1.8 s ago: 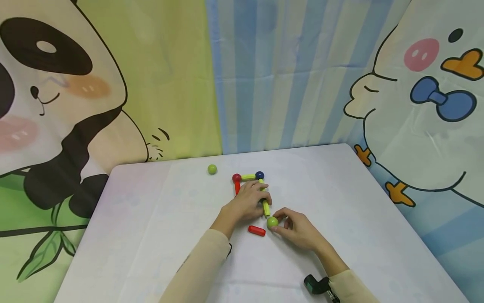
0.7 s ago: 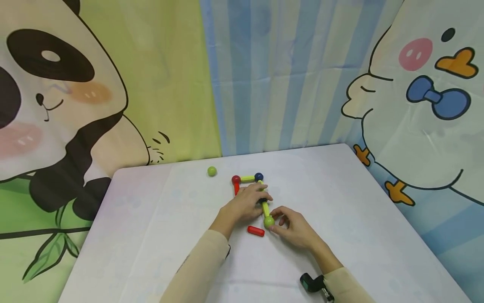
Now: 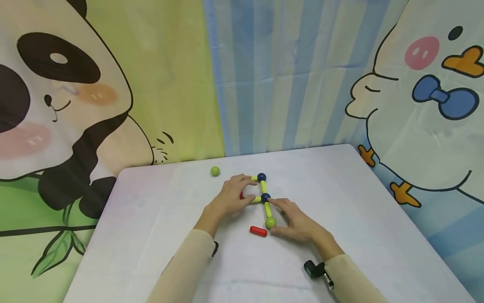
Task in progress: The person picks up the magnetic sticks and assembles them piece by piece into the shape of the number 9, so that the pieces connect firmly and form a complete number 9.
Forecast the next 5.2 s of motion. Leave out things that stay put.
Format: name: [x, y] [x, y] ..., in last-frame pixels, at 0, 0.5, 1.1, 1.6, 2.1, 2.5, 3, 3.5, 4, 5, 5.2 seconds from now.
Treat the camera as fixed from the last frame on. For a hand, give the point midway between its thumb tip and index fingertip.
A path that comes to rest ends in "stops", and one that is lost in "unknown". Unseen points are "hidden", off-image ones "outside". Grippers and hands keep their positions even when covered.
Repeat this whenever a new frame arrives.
green magnetic ball: [216, 171] [216, 171] [216, 171] [219, 175] [219, 178] [216, 185] [218, 200] [225, 213] [227, 218] [223, 220] [223, 220]
left hand: [254, 191] [230, 176] [221, 172] [219, 177] [220, 181] [219, 187] [220, 201] [226, 214] [227, 220] [238, 221] [244, 226]

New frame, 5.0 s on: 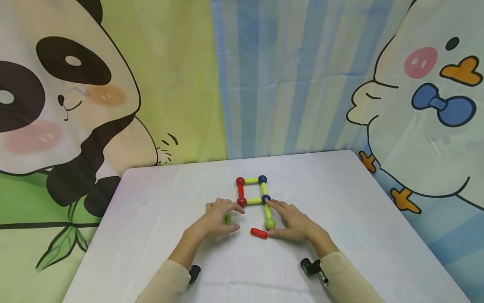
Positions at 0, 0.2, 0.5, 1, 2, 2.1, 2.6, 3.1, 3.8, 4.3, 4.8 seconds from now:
left hand: [240, 221] [245, 227] [250, 233] [254, 236] [251, 230] [251, 229] [252, 228] [252, 227] [244, 226] [231, 222] [228, 224]
right hand: [264, 218] [264, 218] [264, 218] [265, 218] [265, 218] [264, 218] [264, 218] [264, 218] [256, 228] stops

